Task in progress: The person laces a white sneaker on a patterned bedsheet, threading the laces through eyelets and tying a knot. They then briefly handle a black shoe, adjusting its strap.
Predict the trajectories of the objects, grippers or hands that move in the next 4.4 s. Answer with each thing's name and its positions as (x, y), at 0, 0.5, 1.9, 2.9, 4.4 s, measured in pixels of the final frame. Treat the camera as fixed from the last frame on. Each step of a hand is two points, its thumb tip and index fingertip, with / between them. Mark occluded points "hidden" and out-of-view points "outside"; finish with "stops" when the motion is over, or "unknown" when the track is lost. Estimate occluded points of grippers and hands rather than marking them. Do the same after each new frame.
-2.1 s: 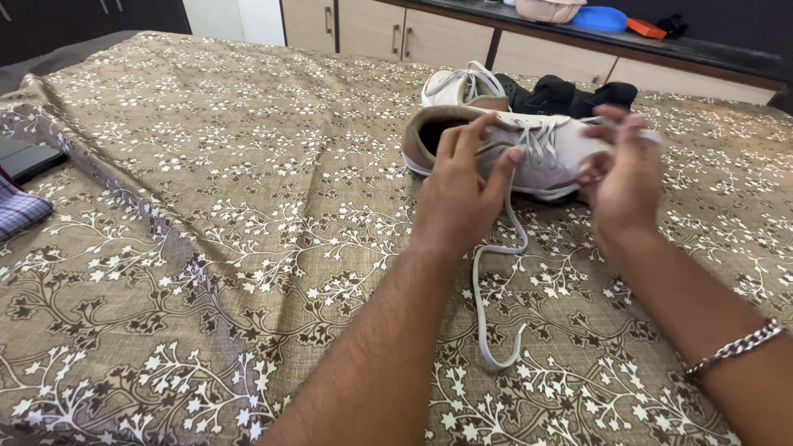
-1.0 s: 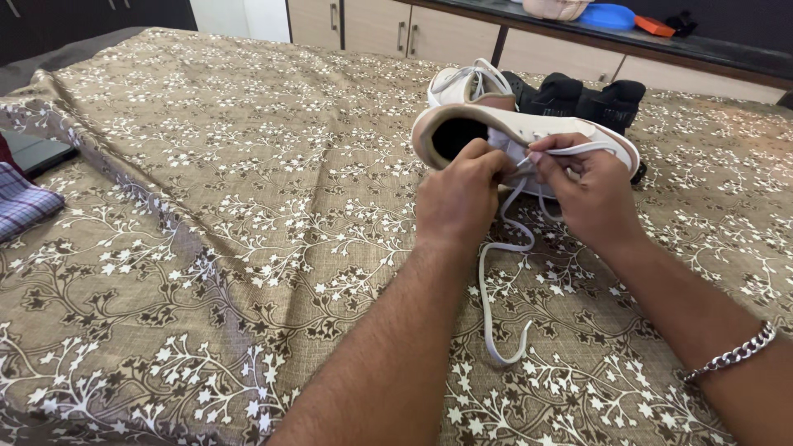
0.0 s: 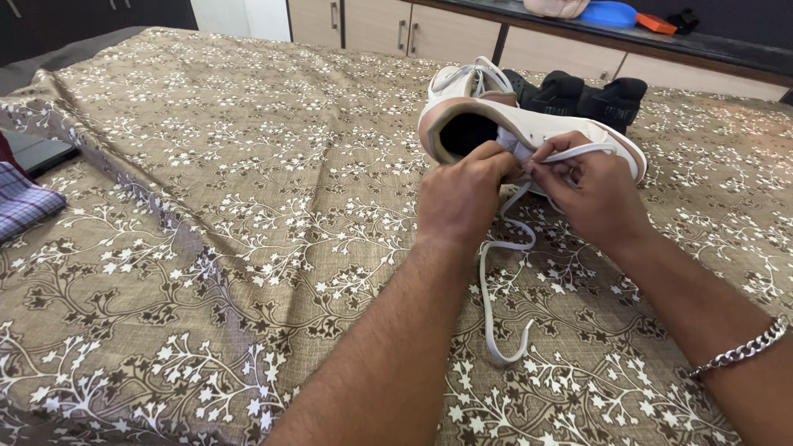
white shoelace: (517, 192) (517, 188) (531, 163) (514, 180) (514, 173)
left hand: (502, 174)/(513, 170) (500, 170)/(508, 167) (512, 155)/(497, 159) (470, 145)/(457, 137) (398, 90)/(402, 124)
right hand: (534, 171)/(540, 159) (532, 167)/(533, 155) (539, 189)/(530, 208) (539, 201)/(553, 148) (542, 175)/(562, 151)

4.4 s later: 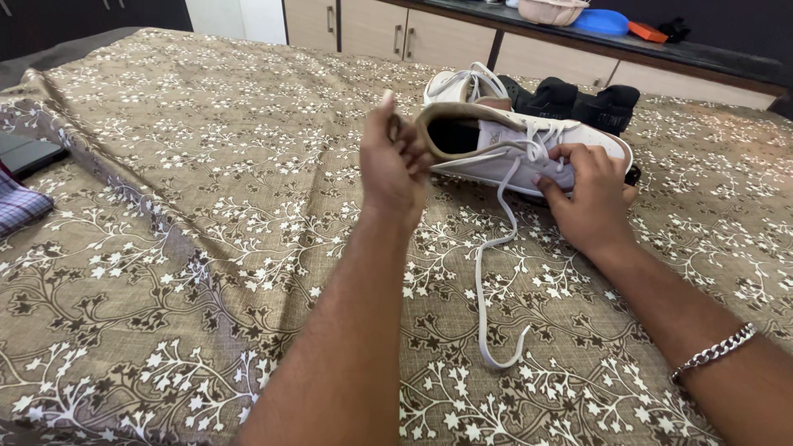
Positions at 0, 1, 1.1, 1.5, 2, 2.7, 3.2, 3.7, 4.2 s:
white shoelace: (507, 180) (503, 193) (503, 193) (501, 190) (505, 189) (502, 172) (522, 132) (509, 175) (501, 185)
left hand: (392, 96)/(396, 130) (439, 110)/(443, 142) (475, 148)/(464, 180) (477, 180)/(470, 187) (508, 214)/(473, 211) (493, 151)/(496, 158) (455, 128)/(456, 126) (452, 121)/(457, 120) (491, 168)/(493, 163)
right hand: (535, 182)/(554, 158) (533, 182)/(555, 161) (533, 182)/(556, 160) (533, 181)/(555, 158) (534, 183)/(570, 149) (535, 179)/(529, 181) (622, 133)/(619, 152) (548, 164)/(548, 179) (517, 191)/(521, 181)

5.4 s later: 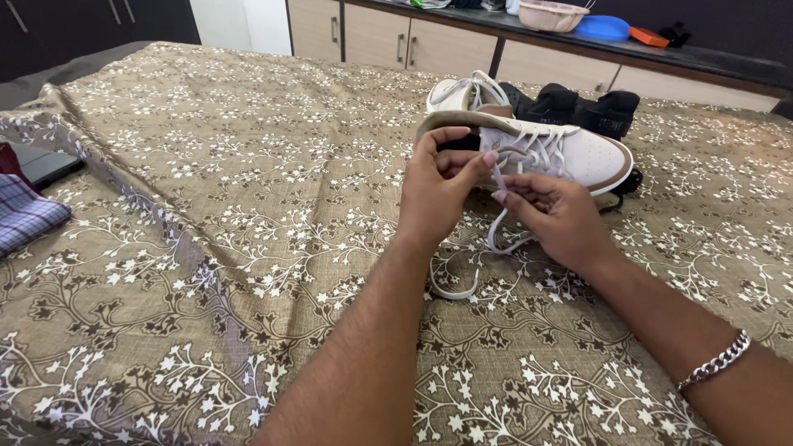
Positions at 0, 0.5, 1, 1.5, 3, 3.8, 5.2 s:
white shoelace: (501, 186) (513, 188) (518, 183) (502, 182) (512, 182) (489, 164) (503, 164)
left hand: (490, 157)/(468, 135) (509, 170)/(494, 141) (497, 132)/(505, 121) (502, 119)/(502, 118) (504, 122)/(492, 110) (487, 42)/(485, 47) (334, 126)/(333, 102)
right hand: (506, 199)/(499, 180) (536, 166)/(525, 169) (534, 126)/(531, 120) (508, 137)/(534, 139) (514, 133)/(532, 138) (504, 198)/(543, 132) (536, 169)/(543, 136)

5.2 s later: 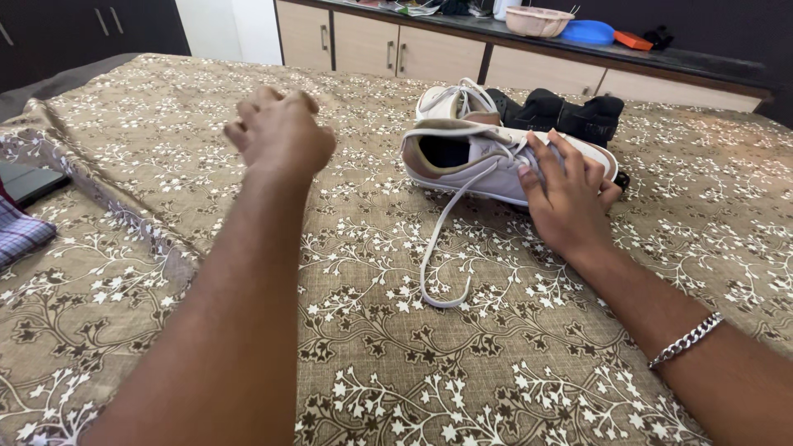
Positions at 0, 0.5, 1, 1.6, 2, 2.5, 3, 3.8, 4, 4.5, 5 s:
white sneaker with tan trim: (506, 164) (521, 163) (520, 159) (524, 112) (518, 110) (509, 123) (528, 133) stops
white shoelace: (483, 171) (483, 171) (483, 171) (483, 171) (483, 171) (518, 103) (518, 101) (519, 105) (523, 106) (530, 104) (565, 93)
left hand: (320, 135)/(318, 111) (468, 153)/(480, 111) (453, 133)/(455, 135) (492, 134)/(479, 137) (493, 148)/(478, 151) (497, 147)/(465, 147) (390, 106)/(383, 124) (494, 87)/(509, 105) (480, 60)/(498, 74) (573, 38)/(565, 51) (553, 113)/(537, 94)
right hand: (522, 173)/(528, 140) (510, 192)/(521, 212) (505, 190)/(512, 200) (548, 156)/(537, 126) (547, 156)/(539, 122) (545, 157)/(550, 171) (674, 89)/(668, 119) (565, 109)/(533, 143) (604, 58)/(579, 76) (536, 68)/(525, 89) (593, 41)/(569, 73)

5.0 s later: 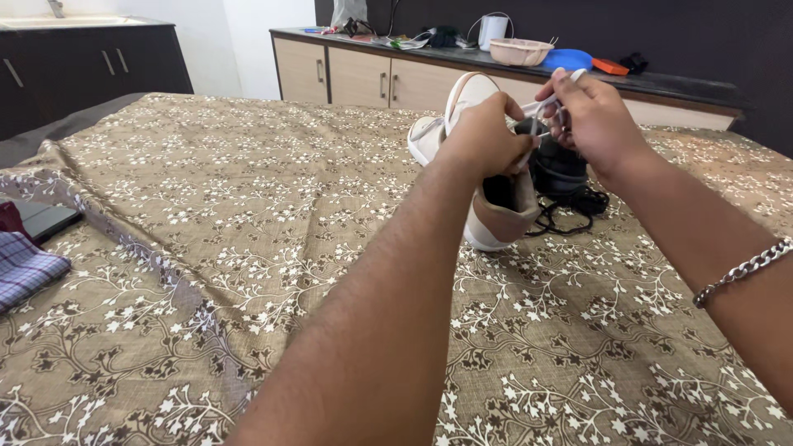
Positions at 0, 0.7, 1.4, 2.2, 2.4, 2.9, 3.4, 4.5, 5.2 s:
white shoelace: (538, 121) (520, 120) (513, 132) (505, 136) (505, 137) (509, 135) (513, 128) stops
left hand: (529, 138)/(514, 121) (498, 112)/(490, 103) (416, 66)/(403, 105) (478, 140)/(456, 140) (487, 145)/(472, 144) (476, 112)/(487, 131) (504, 99)/(509, 113) (492, 87)/(505, 106) (511, 125)/(490, 102)
right hand: (560, 75)/(541, 103) (549, 106)/(524, 126) (636, 85)/(626, 82) (541, 142)/(540, 143) (521, 159)/(526, 164) (553, 120)/(537, 135) (541, 102)/(523, 117) (532, 107)/(516, 98) (530, 115)/(522, 113)

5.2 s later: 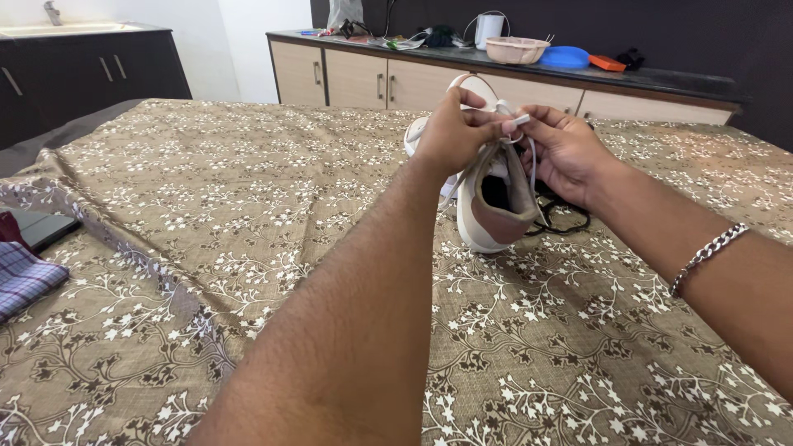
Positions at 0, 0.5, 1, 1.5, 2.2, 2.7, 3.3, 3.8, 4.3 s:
left hand: (508, 125)/(487, 103) (506, 127)/(492, 118) (500, 126)/(508, 104) (514, 128)/(510, 118) (507, 129)/(504, 96) (504, 120)/(486, 97) (493, 115)/(456, 100) (466, 116)/(441, 93) (464, 125)/(462, 106)
right hand: (528, 115)/(520, 114) (522, 122)/(507, 124) (522, 121)/(516, 116) (518, 119)/(514, 115) (522, 115)/(515, 113) (512, 124)/(518, 117) (512, 131)/(518, 126) (524, 138)/(523, 137) (527, 136)/(523, 137)

